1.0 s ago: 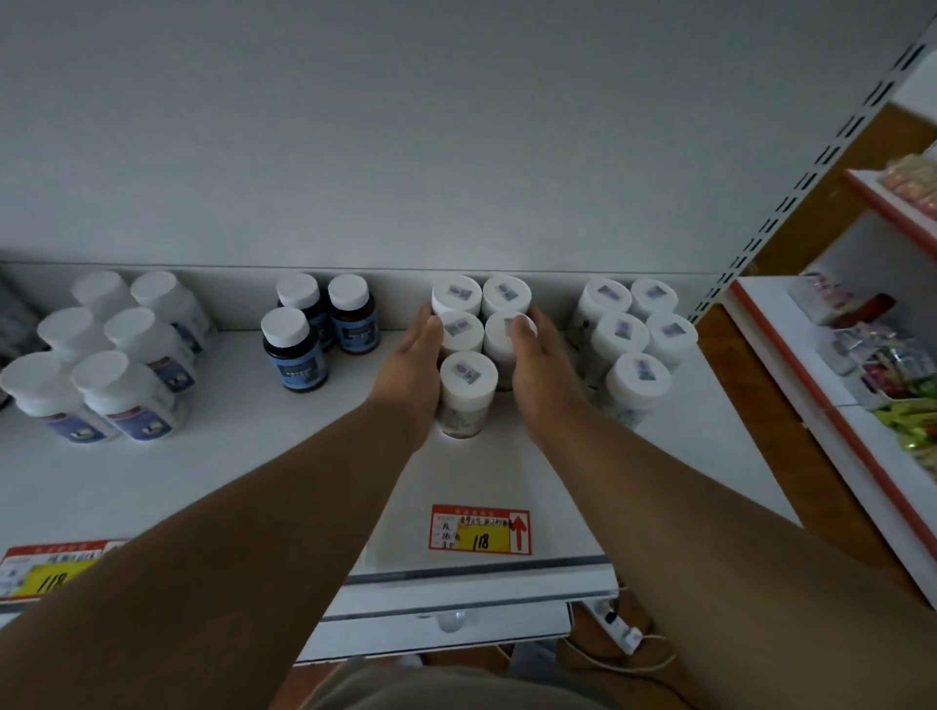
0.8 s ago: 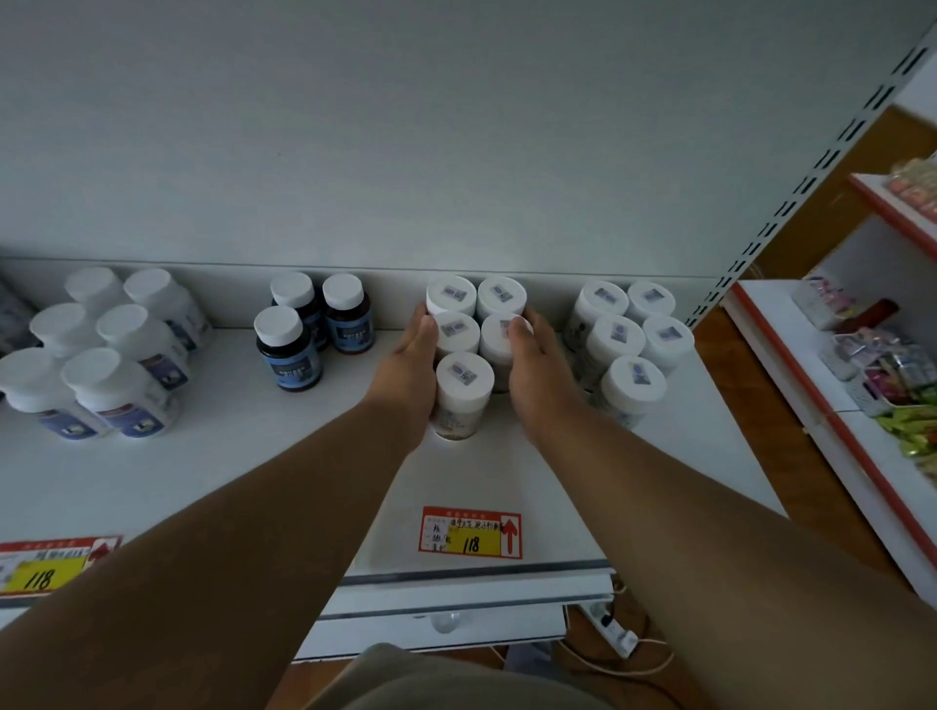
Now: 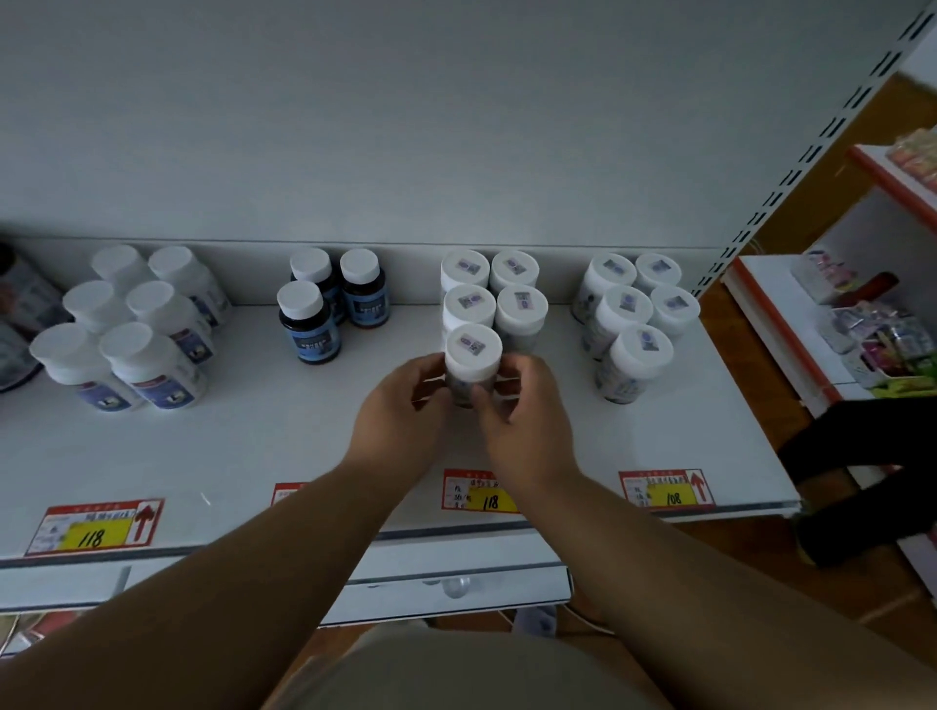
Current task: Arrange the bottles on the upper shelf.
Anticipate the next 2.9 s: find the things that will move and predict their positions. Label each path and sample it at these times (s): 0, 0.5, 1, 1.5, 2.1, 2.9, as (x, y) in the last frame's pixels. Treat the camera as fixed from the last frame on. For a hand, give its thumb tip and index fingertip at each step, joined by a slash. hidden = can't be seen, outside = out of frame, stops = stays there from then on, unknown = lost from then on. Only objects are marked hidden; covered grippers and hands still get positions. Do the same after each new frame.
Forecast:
left hand: (442, 388)/(455, 353) (435, 405)/(427, 367) (598, 411)/(581, 375) (607, 296)/(574, 285) (603, 298)/(603, 286) (596, 392)/(608, 370)
right hand: (473, 388)/(493, 361) (477, 388)/(506, 367) (636, 413)/(642, 403) (687, 299)/(678, 287) (672, 294)/(662, 291) (634, 386)/(655, 363)

